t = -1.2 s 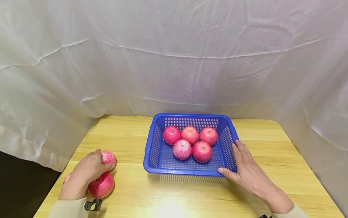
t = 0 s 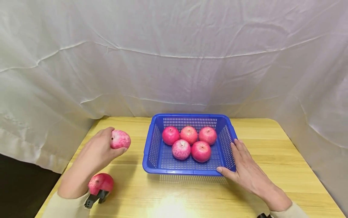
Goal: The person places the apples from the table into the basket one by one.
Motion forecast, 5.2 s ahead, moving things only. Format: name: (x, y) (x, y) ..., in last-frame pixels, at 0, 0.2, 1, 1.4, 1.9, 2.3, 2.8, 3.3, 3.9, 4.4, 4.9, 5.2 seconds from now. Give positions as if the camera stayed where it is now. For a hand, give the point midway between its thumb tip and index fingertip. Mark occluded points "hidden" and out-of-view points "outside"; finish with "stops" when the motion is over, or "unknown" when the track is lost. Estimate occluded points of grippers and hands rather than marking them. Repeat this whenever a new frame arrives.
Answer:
pink mottled apple: (119, 141) (131, 136) (167, 145) (166, 152) (165, 159) stops
left hand: (122, 140) (134, 134) (170, 145) (171, 151) (169, 158) (169, 157) (169, 157) (170, 157) (168, 159) (169, 157) (172, 155) (169, 153)

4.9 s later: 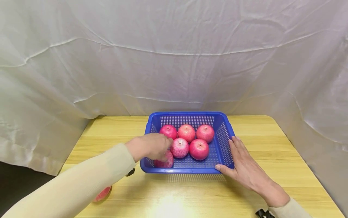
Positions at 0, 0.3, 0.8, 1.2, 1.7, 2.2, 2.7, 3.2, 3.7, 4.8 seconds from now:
deep red apple: (101, 191) (101, 191) (101, 191) (101, 191) (101, 191) (101, 191) (101, 191) (99, 186) (108, 179) (119, 167)
left hand: (170, 154) (167, 152) (160, 144) (146, 141) (122, 150) (107, 170) (102, 184) (102, 185) (112, 175) (122, 164)

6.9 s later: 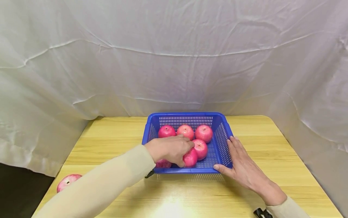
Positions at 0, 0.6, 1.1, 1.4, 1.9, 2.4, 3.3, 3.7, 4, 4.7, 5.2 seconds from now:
left hand: (189, 157) (188, 156) (190, 155) (190, 158) (191, 157) (188, 158) (184, 158) (184, 156) (180, 152) (161, 143) (133, 147)

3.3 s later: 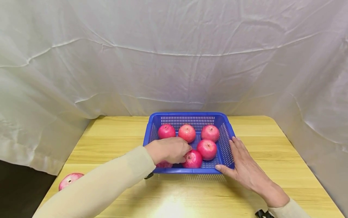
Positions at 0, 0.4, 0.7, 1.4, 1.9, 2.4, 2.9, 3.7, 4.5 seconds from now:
pale pink streaked apple: (71, 184) (71, 184) (71, 184) (71, 184) (71, 184) (71, 184) (76, 185) (80, 182) (95, 176)
left hand: (186, 158) (186, 156) (182, 152) (163, 143) (134, 147) (99, 161) (80, 170) (83, 180) (98, 173)

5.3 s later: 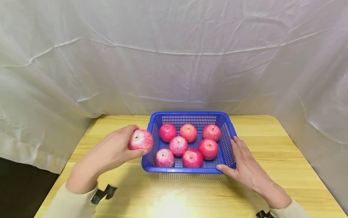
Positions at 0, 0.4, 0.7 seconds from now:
pale pink streaked apple: (140, 142) (183, 139) hidden
left hand: (146, 143) (184, 138) unknown

